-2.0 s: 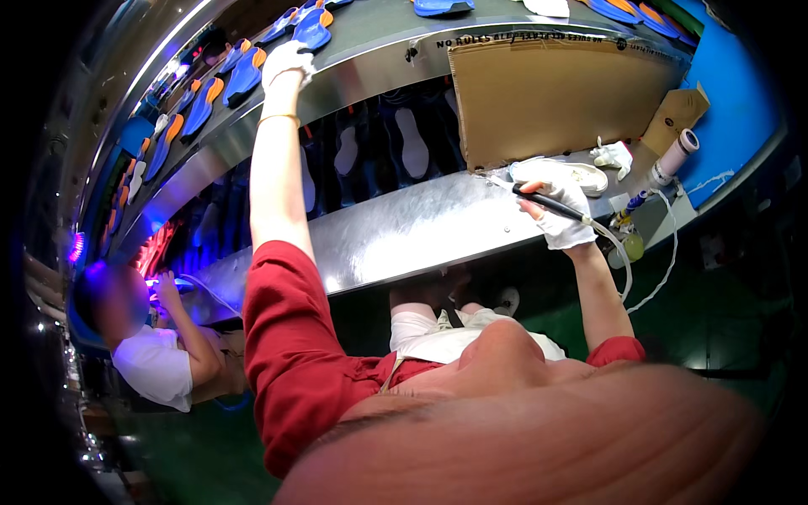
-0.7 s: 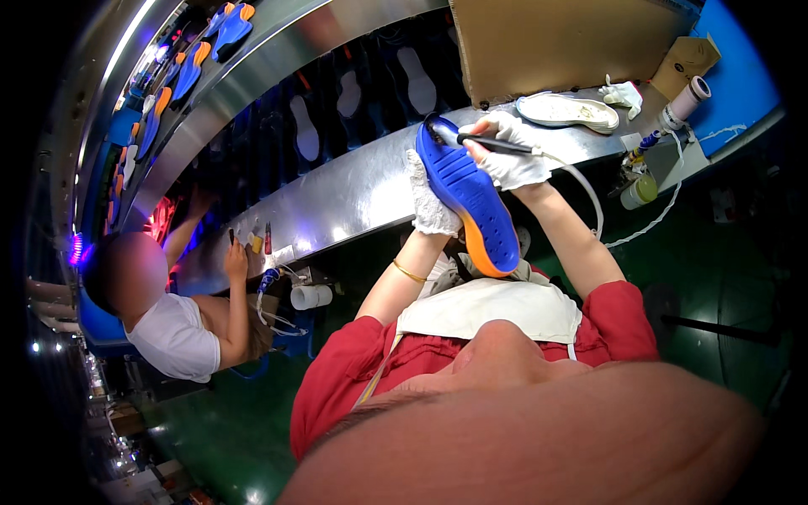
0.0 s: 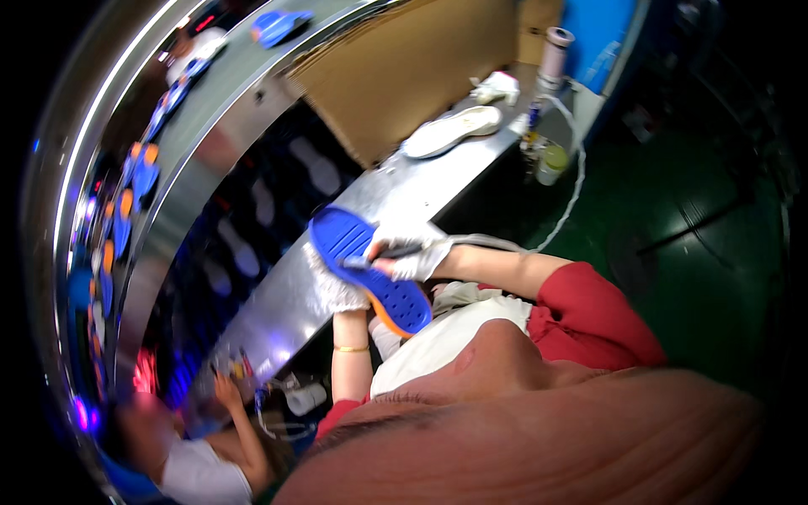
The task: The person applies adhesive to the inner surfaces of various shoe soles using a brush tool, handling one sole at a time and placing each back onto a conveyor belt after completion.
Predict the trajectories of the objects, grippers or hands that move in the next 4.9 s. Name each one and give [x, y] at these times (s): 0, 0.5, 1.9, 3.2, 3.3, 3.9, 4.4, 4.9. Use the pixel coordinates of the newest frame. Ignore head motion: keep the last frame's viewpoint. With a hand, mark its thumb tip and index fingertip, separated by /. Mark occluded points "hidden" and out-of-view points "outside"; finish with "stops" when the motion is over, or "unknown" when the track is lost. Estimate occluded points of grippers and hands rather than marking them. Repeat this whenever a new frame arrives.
black glue brush with hose: [385, 256] [410, 248] [396, 231] [398, 194] [399, 204] [404, 193] [399, 241] [401, 263]
blue and orange shoe sole: [369, 271] [357, 244] [325, 201] [310, 246] [335, 254] [381, 248] [358, 240] [335, 234]
left hand: [306, 249]/[339, 222] [320, 266]/[366, 235] [288, 226]/[331, 183] [268, 232]/[298, 212] [301, 241]/[330, 224] [333, 244]/[372, 218] [312, 240]/[337, 212] [287, 235]/[324, 200]
right hand: [378, 266]/[376, 259] [397, 265]/[394, 261] [393, 246]/[388, 240] [385, 207]/[385, 195] [384, 218]/[383, 208] [384, 201]/[383, 190] [385, 254]/[378, 243] [389, 275]/[382, 266]

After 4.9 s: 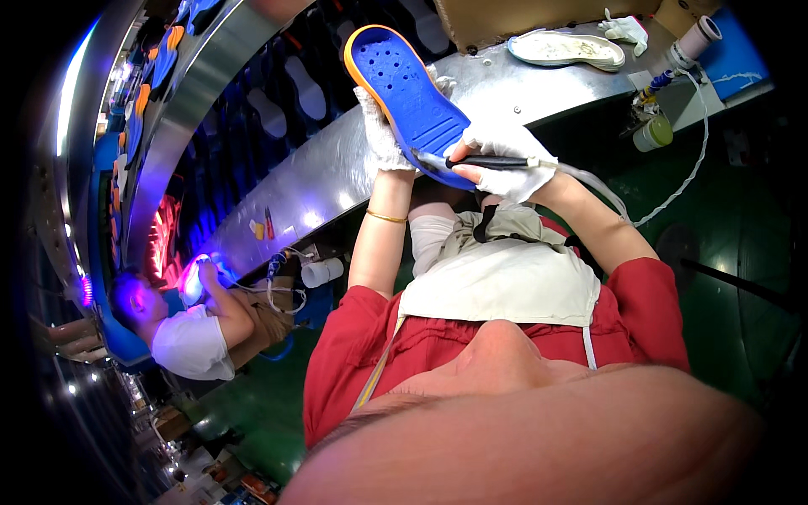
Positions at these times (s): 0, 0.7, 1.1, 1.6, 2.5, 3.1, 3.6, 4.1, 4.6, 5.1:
black glue brush with hose: [482, 162] [493, 129] [482, 133] [487, 151] [505, 94] [477, 116] outside [496, 120] [494, 36] [555, 34]
blue and orange shoe sole: [412, 106] [405, 79] [380, 75] [389, 73] [458, 90] [416, 74] [427, 89] [396, 77] [391, 70] outside
left hand: [353, 94]/[408, 66] [356, 117]/[398, 69] [336, 109]/[385, 57] [335, 82]/[395, 45] [423, 59]/[451, 71] [364, 91]/[414, 68] [371, 97]/[442, 76] [350, 90]/[401, 67] [352, 99]/[393, 74] outside
right hand: [464, 170]/[460, 158] [468, 137]/[467, 134] [458, 141]/[456, 136] [466, 168]/[465, 162] [493, 128]/[486, 123] [448, 125]/[446, 121] [459, 3]/[458, 1] [490, 129]/[478, 129] [468, 59]/[463, 45] [552, 41]/[547, 30]

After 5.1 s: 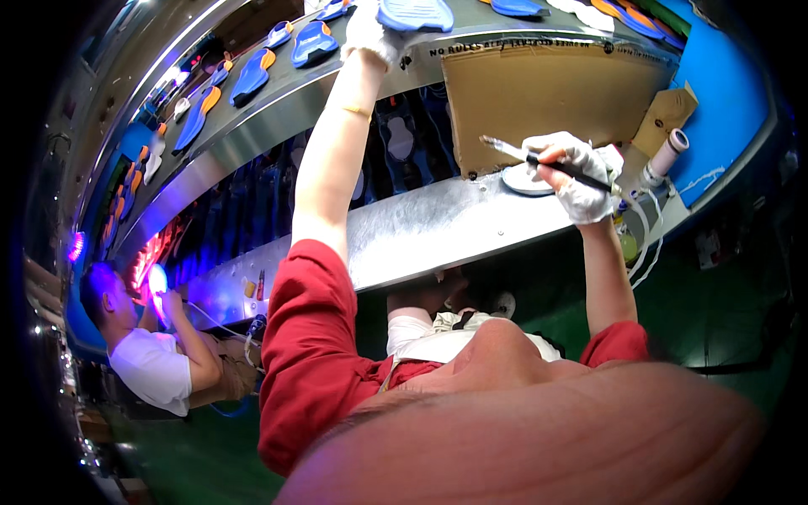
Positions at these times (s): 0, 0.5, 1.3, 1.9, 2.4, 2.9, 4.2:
black glue brush with hose: [552, 164] [518, 195] [520, 226] [455, 233] [462, 262] [481, 284] [479, 243]
blue and orange shoe sole: [414, 13] [439, 12] hidden hidden hidden hidden hidden
blue and orange shoe sole: [313, 44] [321, 41] [414, 281] [448, 264] [431, 267] [441, 263] [401, 182]
left hand: [424, 15]/[425, 4] [328, 62]/[316, 57] [367, 207]/[405, 216] [400, 227]/[442, 215] [378, 228]/[422, 217] [410, 257]/[456, 261] [352, 208]/[429, 170]
right hand: [549, 170]/[547, 161] [504, 202]/[510, 192] [499, 227]/[504, 218] [442, 231]/[446, 220] [448, 272]/[447, 260] [468, 285]/[470, 282] [463, 255]/[463, 245]

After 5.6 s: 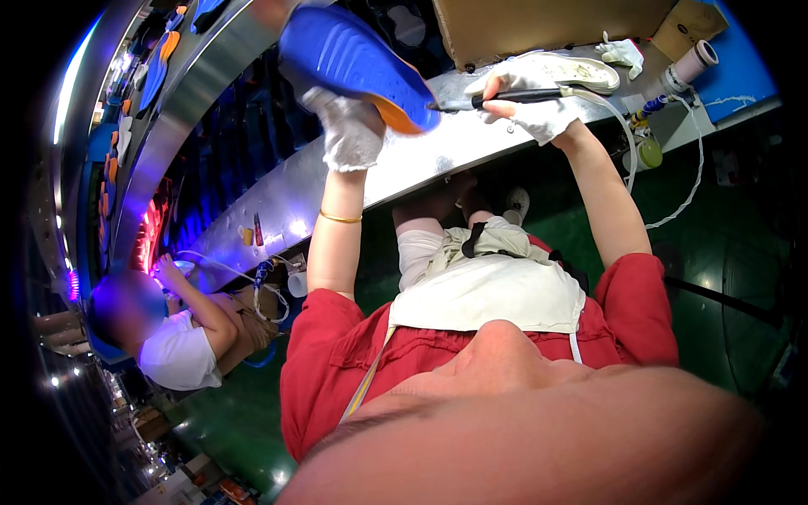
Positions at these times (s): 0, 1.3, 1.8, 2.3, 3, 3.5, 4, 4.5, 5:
black glue brush with hose: [508, 97] [477, 125] [486, 156] [470, 189] [476, 162] [471, 163] [475, 176] [480, 179] [477, 147]
blue and orange shoe sole: [362, 69] [452, 166] [437, 159] [406, 137] [396, 98] [375, 98] [405, 99] [407, 92] [458, 109]
left hand: [323, 89]/[373, 60] [402, 141]/[449, 131] [382, 139]/[429, 120] [350, 120]/[409, 96] [341, 135]/[388, 81] [324, 130]/[376, 73] [347, 99]/[394, 77] [350, 82]/[400, 68] [414, 77]/[439, 86]
right hand: [483, 114]/[487, 105] [451, 124]/[458, 113] [456, 165]/[456, 153] [451, 190]/[450, 182] [451, 163]/[451, 160] [443, 173]/[440, 168] [454, 192]/[452, 183] [459, 195]/[456, 186] [467, 172]/[459, 161]

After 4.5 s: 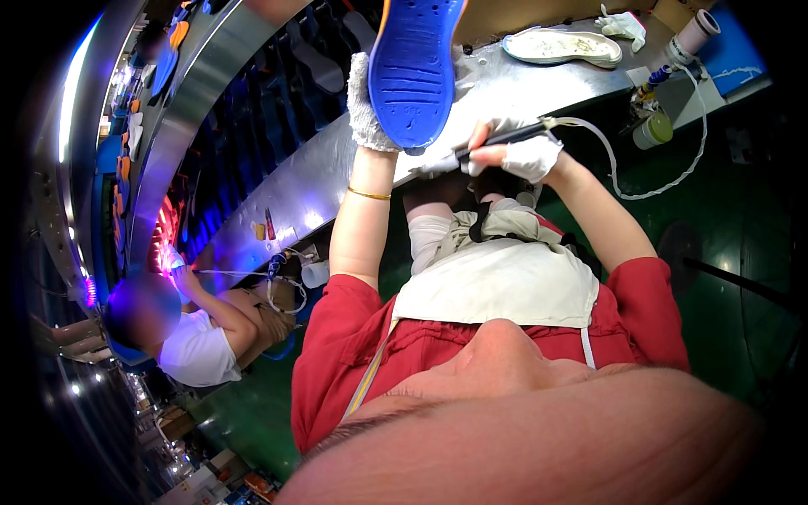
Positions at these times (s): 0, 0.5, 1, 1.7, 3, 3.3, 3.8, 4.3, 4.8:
black glue brush with hose: [492, 144] [486, 112] [502, 94] [477, 103] [573, 55] [566, 67] [521, 90] [503, 102] [439, 122]
blue and orange shoe sole: [414, 66] [466, 80] [454, 72] [426, 69] outside hidden hidden hidden hidden
blue and orange shoe sole: hidden hidden hidden hidden outside outside [188, 25] [397, 193] [433, 165]
left hand: [359, 59]/[406, 44] [420, 51]/[446, 59] [402, 55]/[438, 60] [380, 91]/[419, 70] outside outside [101, 116]/[121, 94] [331, 141]/[394, 117] [358, 141]/[408, 104]
right hand: [471, 161]/[469, 152] [479, 137]/[470, 126] [488, 115]/[485, 104] [446, 115]/[446, 111] [542, 56]/[544, 47] [531, 74]/[536, 64] [490, 99]/[494, 89] [474, 108]/[480, 96] [418, 125]/[418, 108]

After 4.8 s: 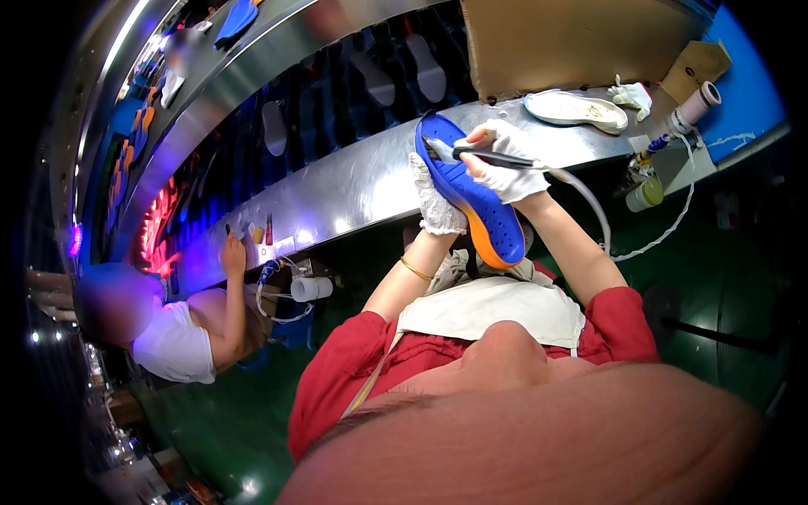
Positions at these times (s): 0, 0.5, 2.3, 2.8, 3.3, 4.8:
black glue brush with hose: [486, 155] [486, 181] [502, 176] [497, 171] [504, 136] [518, 179]
blue and orange shoe sole: [470, 192] [450, 196] [422, 110] [456, 118] [450, 120] [472, 177]
left hand: [406, 156]/[454, 134] [392, 155]/[446, 142] [364, 131]/[450, 94] [442, 84]/[470, 100] [439, 82]/[464, 97] [424, 147]/[463, 134]
right hand: [468, 154]/[471, 139] [470, 189]/[470, 177] [485, 187]/[484, 176] [490, 186]/[486, 176] [492, 154]/[489, 145] [493, 182]/[496, 170]

